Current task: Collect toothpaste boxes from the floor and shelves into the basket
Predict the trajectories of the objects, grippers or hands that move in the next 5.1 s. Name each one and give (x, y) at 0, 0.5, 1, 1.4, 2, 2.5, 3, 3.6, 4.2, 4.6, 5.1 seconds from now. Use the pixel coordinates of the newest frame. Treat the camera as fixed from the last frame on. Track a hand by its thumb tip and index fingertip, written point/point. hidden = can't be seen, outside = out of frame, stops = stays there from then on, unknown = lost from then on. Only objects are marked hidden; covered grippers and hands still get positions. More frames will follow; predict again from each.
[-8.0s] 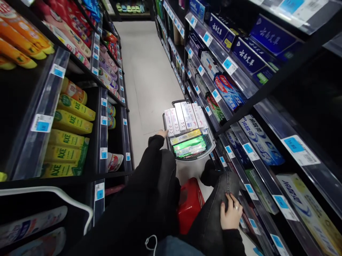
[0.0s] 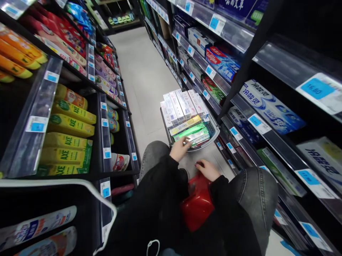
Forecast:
white and pink toothpaste box: hidden outside outside outside outside (230, 202) (163, 139) (161, 108) (164, 110) stops
left hand: (190, 140)/(189, 139) (201, 173)/(198, 165) (201, 172)/(199, 163) (202, 174)/(201, 165) (205, 183)/(201, 173) (224, 217)/(222, 183) (166, 141)/(160, 138) (168, 112)/(162, 112) (166, 122)/(162, 124) (200, 175)/(197, 174) (199, 178)/(199, 173)
right hand: (198, 164)/(197, 163) outside unknown

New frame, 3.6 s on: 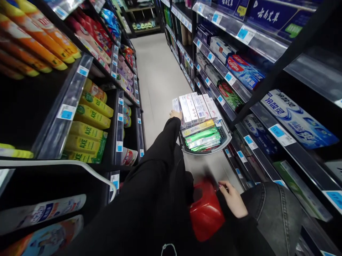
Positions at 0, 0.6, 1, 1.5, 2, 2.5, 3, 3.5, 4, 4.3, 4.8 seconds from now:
white and pink toothpaste box: outside outside outside outside outside hidden (257, 228) (245, 205) (246, 208) (246, 208) (230, 176)
left hand: (182, 113)/(176, 113) (181, 122)/(176, 123) (212, 179)/(207, 178) (209, 183)/(208, 177) (206, 184)/(206, 177) (249, 231)/(254, 206) (243, 212)/(242, 189) (229, 191)/(233, 180) (229, 189)/(232, 178) (229, 188)/(232, 178) (236, 201)/(234, 174)
right hand: (220, 185)/(218, 184) (218, 184)/(215, 183) (305, 202)/(298, 195) outside outside unknown

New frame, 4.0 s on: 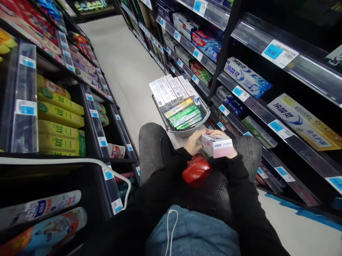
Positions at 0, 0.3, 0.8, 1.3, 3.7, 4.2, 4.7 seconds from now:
white and pink toothpaste box: (216, 145) (217, 145) (202, 128) (188, 101) outside hidden hidden
left hand: (207, 143)/(208, 134) (207, 143)/(208, 134) (211, 145)/(208, 131) (171, 108)/(168, 106) unknown
right hand: (213, 142)/(209, 137) (215, 142)/(210, 136) (209, 142)/(210, 133) (197, 112)/(201, 111) outside (328, 132)/outside (292, 118)/(298, 107)

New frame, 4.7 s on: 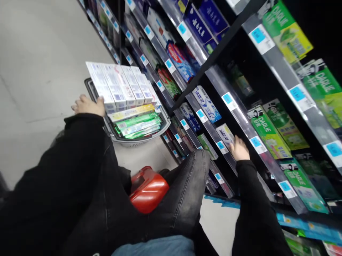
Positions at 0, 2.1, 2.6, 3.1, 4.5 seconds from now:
green Darlie toothpaste box: (240, 80) hidden hidden (224, 79) (164, 142)
left hand: (101, 98)/(82, 97) (137, 150)/(138, 150) (138, 151)/(138, 148) (138, 153)/(134, 149) (150, 143)/(157, 145)

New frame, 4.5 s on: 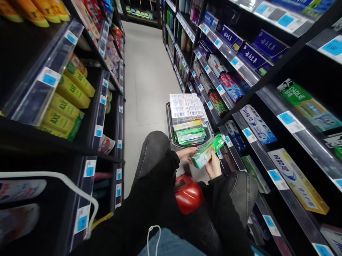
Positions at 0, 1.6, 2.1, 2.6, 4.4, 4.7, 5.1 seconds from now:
green Darlie toothpaste box: (208, 151) (200, 105) stops
green Darlie toothpaste box: (307, 105) (307, 105) (307, 105) (297, 103) hidden hidden (227, 122)
right hand: (212, 148)/(208, 148) (204, 109)/(205, 107) (292, 95)/(309, 94) (298, 104)/(315, 101) unknown

